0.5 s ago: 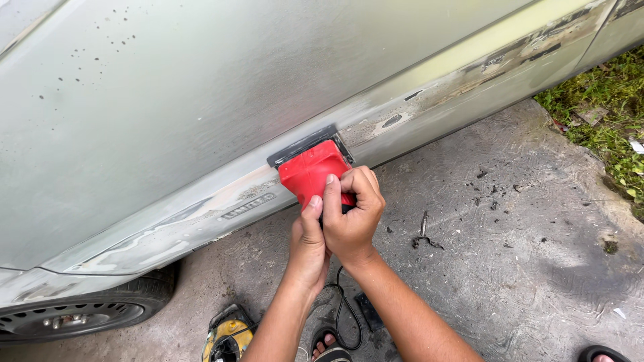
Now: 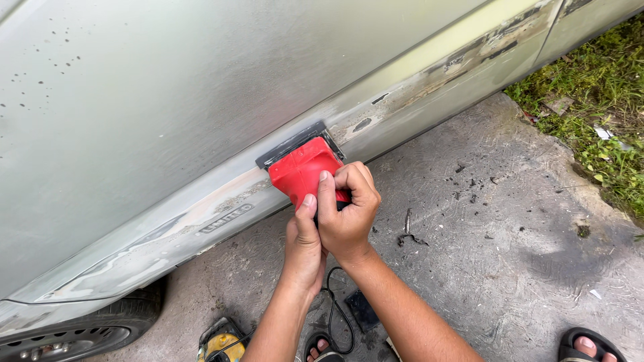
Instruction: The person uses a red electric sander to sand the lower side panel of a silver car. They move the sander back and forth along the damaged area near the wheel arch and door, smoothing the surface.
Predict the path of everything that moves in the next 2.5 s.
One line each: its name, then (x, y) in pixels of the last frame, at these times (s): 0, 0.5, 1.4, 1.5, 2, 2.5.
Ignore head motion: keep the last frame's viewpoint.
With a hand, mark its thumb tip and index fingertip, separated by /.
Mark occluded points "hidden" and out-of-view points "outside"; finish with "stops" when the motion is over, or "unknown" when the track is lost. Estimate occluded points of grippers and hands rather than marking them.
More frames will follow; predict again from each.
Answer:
red electric sander: (302, 168) (321, 156) (355, 140) (346, 145) (295, 169) (301, 166)
left hand: (313, 188)/(332, 192) (334, 176)/(348, 179) (382, 154)/(382, 169) (371, 159)/(374, 172) (307, 187)/(324, 195) (312, 187)/(329, 191)
right hand: (328, 172)/(333, 198) (351, 158)/(354, 185) (392, 139)/(392, 167) (381, 145)/(383, 173) (319, 173)/(325, 200) (326, 169)/(331, 195)

